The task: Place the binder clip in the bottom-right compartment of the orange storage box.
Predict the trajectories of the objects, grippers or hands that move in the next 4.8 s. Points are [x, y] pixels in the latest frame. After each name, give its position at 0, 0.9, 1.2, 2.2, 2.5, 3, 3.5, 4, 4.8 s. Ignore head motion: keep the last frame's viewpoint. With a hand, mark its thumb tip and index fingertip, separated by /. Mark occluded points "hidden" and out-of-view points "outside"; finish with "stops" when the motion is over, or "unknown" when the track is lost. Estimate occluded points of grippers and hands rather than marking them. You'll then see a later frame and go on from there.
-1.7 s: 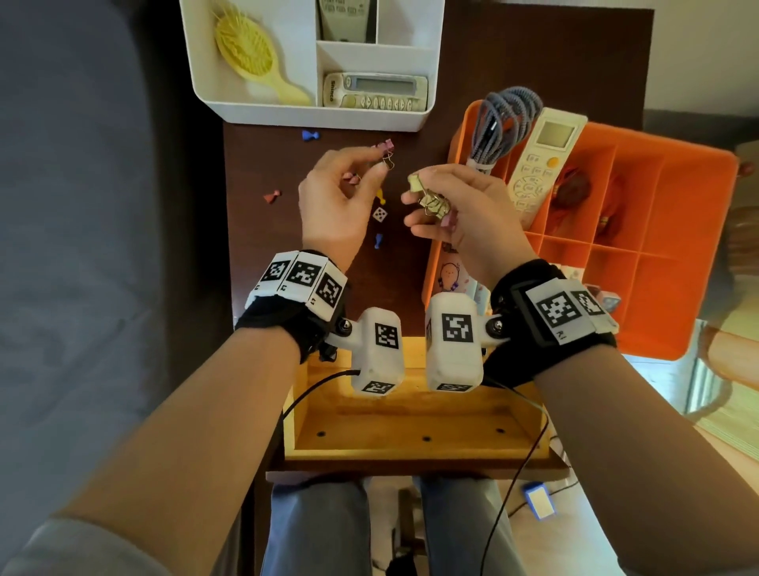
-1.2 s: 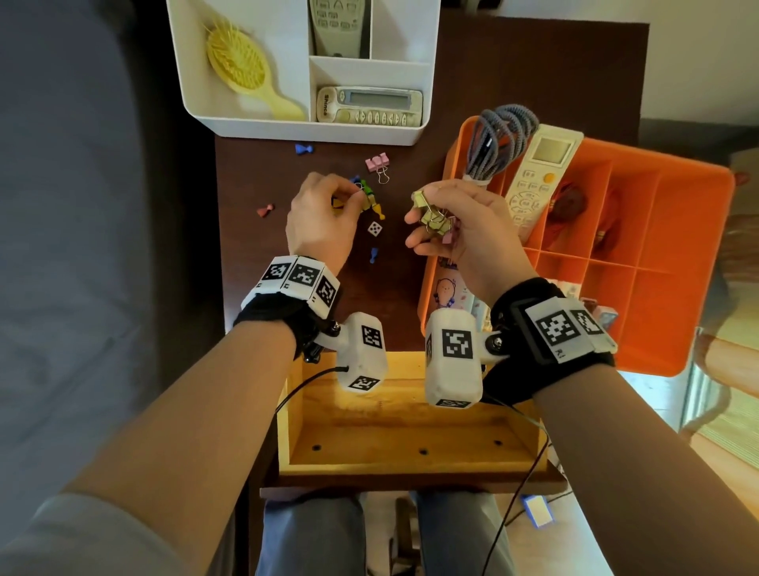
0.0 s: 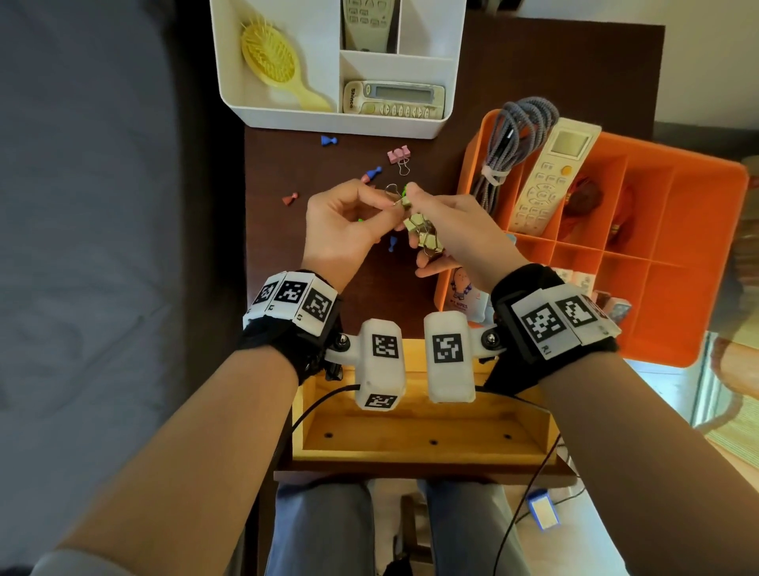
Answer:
bunch of yellow binder clips: [425, 235] [422, 257] [426, 254] [441, 244] [457, 239] [459, 250] [482, 228] [507, 213] [520, 229]
pink binder clip: [400, 157] [400, 157] [400, 157] [400, 157] [400, 157] [400, 157] [400, 157] [411, 167] [488, 189]
yellow binder clip: [404, 197] [394, 226] [391, 228] [413, 207] [433, 203] [433, 220] hidden hidden hidden
left hand: [400, 209]/[395, 206] [392, 195]/[413, 195] [385, 199]/[402, 192] [379, 216]/[379, 194] [378, 229]/[380, 197] [419, 206]/[427, 205] [402, 183]/[408, 177] [412, 162]/[407, 154] [489, 190]/[486, 182]
right hand: [403, 182]/[388, 220] [398, 231]/[391, 246] [395, 229]/[392, 245] [420, 214]/[413, 230] [437, 211]/[430, 228] [439, 226]/[425, 234] [462, 201]/[454, 203] [486, 181]/[485, 188] [511, 187]/[490, 203]

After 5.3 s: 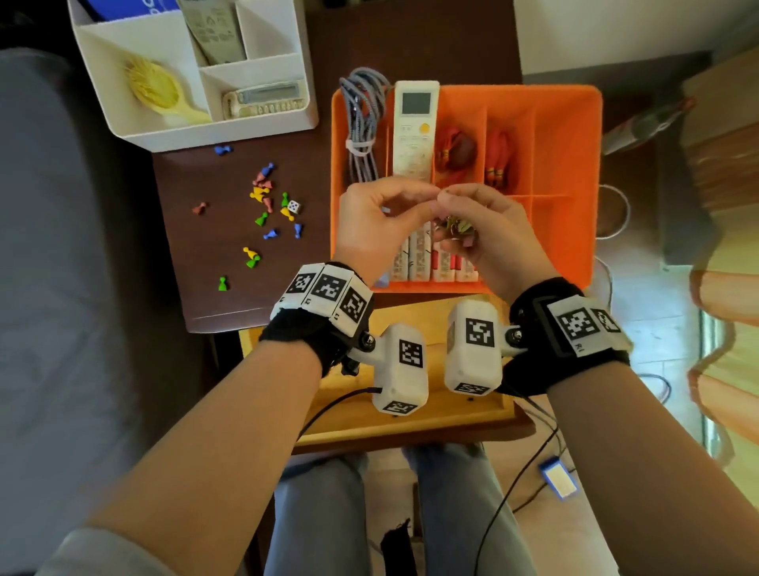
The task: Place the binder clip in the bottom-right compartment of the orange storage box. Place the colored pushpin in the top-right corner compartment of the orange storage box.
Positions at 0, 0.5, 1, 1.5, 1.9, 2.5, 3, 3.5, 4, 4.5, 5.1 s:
bunch of yellow binder clips: [455, 226] [582, 228] [542, 231] [542, 231] [542, 231] hidden hidden hidden hidden hidden hidden
green pushpin: [223, 284] [223, 284] [223, 284] [223, 284] [223, 284] [222, 285] [252, 273] [286, 261] [289, 258] [290, 263] [268, 245]
yellow and green pushpin pair: [251, 257] [251, 257] [251, 257] [251, 257] [251, 257] [251, 257] [251, 257] [251, 257] [255, 258] [257, 265] [274, 238]
left hand: [439, 203]/[441, 188] [471, 235]/[476, 213] [471, 236]/[476, 216] [449, 240]/[467, 223] [326, 253]/[342, 232] [233, 282]/[224, 271] [244, 271]/[237, 262] [247, 262]/[237, 241] [261, 261]/[256, 252] [260, 262]/[257, 263] [247, 227]/[241, 217]
right hand: [439, 197]/[440, 197] [553, 218]/[554, 218] [553, 249]/[554, 226] [518, 242]/[512, 236] [376, 248]/[369, 249] [282, 248]/[279, 248] [262, 256]/[259, 260] [275, 249]/[266, 253] [275, 247]/[269, 249] [275, 252]/[271, 254] [259, 221]/[248, 234]

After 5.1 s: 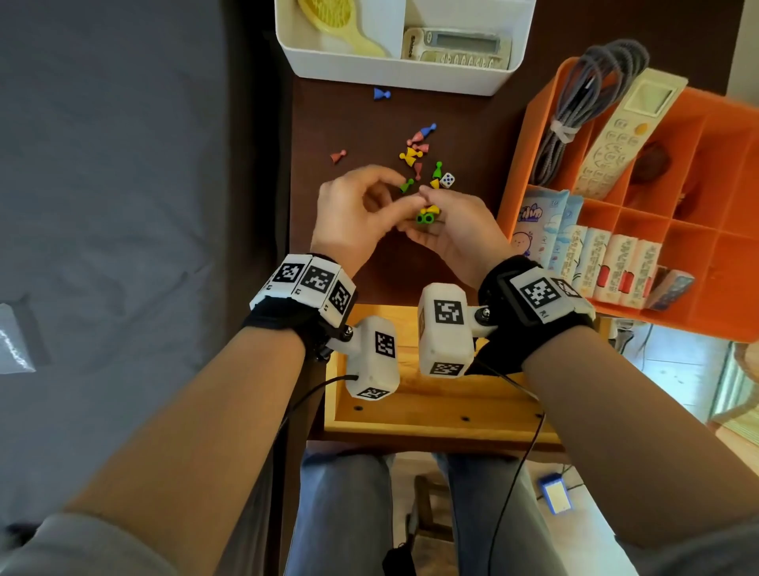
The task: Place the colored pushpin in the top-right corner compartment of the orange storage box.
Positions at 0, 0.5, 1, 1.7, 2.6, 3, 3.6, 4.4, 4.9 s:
handful of colored pushpins: [415, 157] [443, 194] [435, 198] [460, 157] [455, 152] [469, 147] [486, 153] [481, 152] [444, 184]
red pushpin: [338, 156] [338, 160] [431, 172] hidden hidden hidden hidden hidden hidden
blue pushpin: [381, 94] [381, 94] [381, 94] hidden hidden [460, 138] [476, 145] [472, 145] hidden
left hand: [418, 194]/[405, 179] [344, 160]/[341, 146] [432, 181]/[427, 165] [382, 119]/[385, 84] [449, 121]/[447, 112] [428, 151]/[421, 121] [439, 140]/[421, 128] [428, 120]/[423, 124] [450, 183]/[446, 155]
right hand: [421, 188]/[402, 201] [436, 166]/[421, 177] [432, 162]/[413, 167] [453, 127]/[442, 133] [451, 117]/[434, 123] [465, 120]/[452, 124] [485, 127]/[471, 134] [483, 121]/[465, 131] [443, 147]/[421, 157]

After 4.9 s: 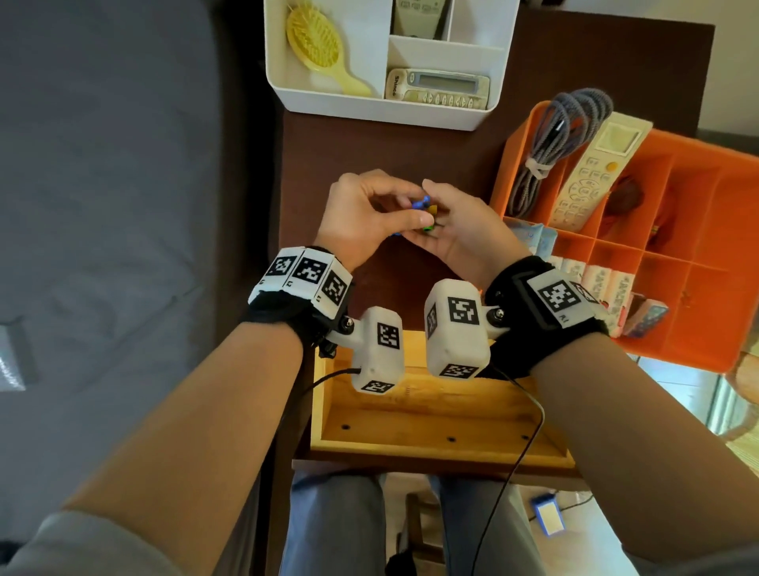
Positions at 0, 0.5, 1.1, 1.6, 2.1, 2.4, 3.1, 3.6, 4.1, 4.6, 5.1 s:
handful of colored pushpins: [427, 214] [417, 225] [421, 218] [430, 223] [442, 236] [440, 233] [481, 226] [480, 231] [467, 233] [469, 236] [514, 219]
yellow pushpin: hidden [335, 174] [329, 182] [364, 199] [404, 219] [432, 233] hidden hidden hidden hidden hidden
left hand: [429, 217]/[425, 190] [342, 204]/[329, 168] [340, 185]/[335, 170] [358, 217]/[350, 224] [432, 232]/[428, 230] [394, 191]/[402, 193] [404, 231]/[390, 222] [401, 238]/[389, 238] [451, 212]/[445, 212] [472, 209]/[455, 191] [409, 219]/[408, 175]
right hand: [422, 182]/[402, 191] [411, 205]/[396, 207] [414, 200]/[403, 200] [422, 220]/[409, 203] [428, 219]/[414, 216] [431, 211]/[417, 217] [478, 199]/[460, 205] [476, 206]/[458, 213] [467, 202]/[448, 210] [466, 200]/[448, 209] [511, 191]/[499, 200]

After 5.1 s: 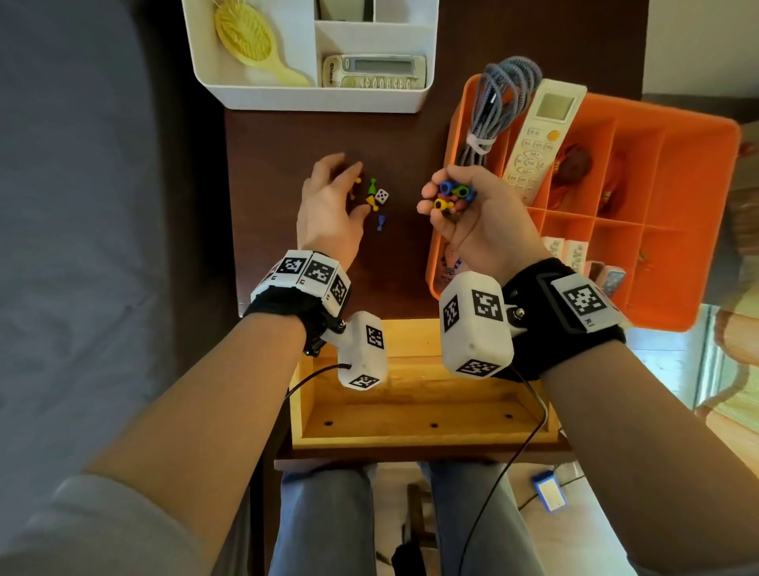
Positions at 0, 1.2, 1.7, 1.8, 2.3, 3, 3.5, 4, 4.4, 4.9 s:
handful of colored pushpins: [453, 196] [453, 210] [461, 214] [461, 215] [479, 207] [477, 209] [477, 212] [477, 213] [477, 215] [467, 222]
left hand: [362, 207]/[356, 164] [403, 186]/[399, 178] [457, 217]/[443, 178] [432, 189]/[419, 162] [388, 234]/[368, 176] [378, 216]/[367, 207] [379, 217]/[372, 206] [387, 223]/[382, 216] [381, 226]/[379, 222] [431, 198]/[429, 190]
right hand: [448, 168]/[435, 178] [451, 181]/[422, 182] [457, 188]/[431, 184] [461, 186]/[435, 187] [474, 178]/[454, 181] [472, 181]/[452, 183] [472, 183]/[452, 186] [473, 184]/[451, 187] [472, 185]/[451, 190] [458, 194]/[438, 194]

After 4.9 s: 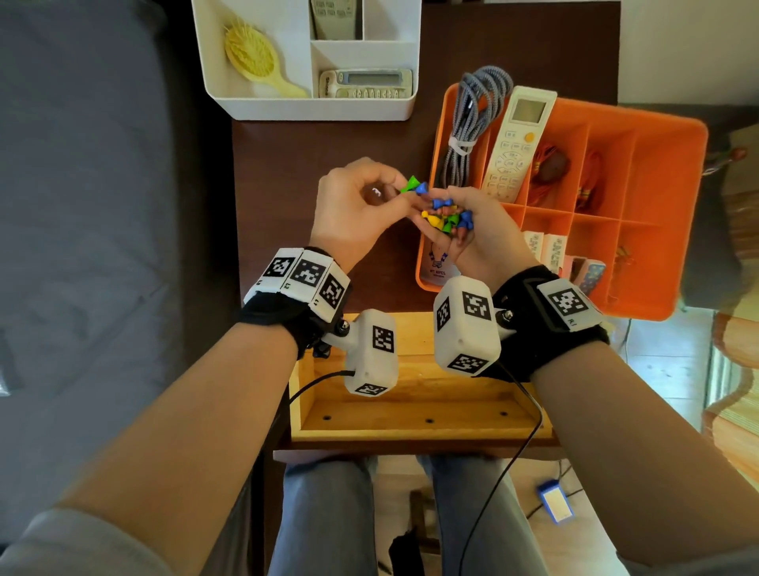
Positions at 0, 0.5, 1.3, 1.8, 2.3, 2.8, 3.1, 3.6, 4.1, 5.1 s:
handful of colored pushpins: [448, 216] [452, 216] [475, 207] [463, 208] [464, 208] [470, 193] [469, 195] [469, 218] [517, 226] [660, 198]
white die: [374, 194] [374, 194] [374, 194] [374, 194] [374, 194] [374, 194] [376, 191] [451, 196] [511, 221] hidden
yellow pushpin: hidden hidden [387, 207] [443, 170] hidden hidden hidden hidden hidden hidden
left hand: [413, 193]/[410, 186] [398, 180]/[401, 169] [382, 206]/[376, 206] [433, 179]/[426, 177] [462, 183]/[449, 162] [387, 202]/[379, 173] [378, 186]/[376, 177] [449, 202]/[451, 177] [502, 212]/[495, 200] [574, 191]/[573, 183]
right hand: [439, 190]/[422, 191] [450, 187]/[430, 193] [474, 178]/[455, 186] [462, 181]/[438, 185] [458, 174]/[438, 175] [470, 163]/[450, 171] [470, 166]/[448, 174] [461, 186]/[435, 187] [513, 195]/[501, 199] [692, 181]/[658, 181]

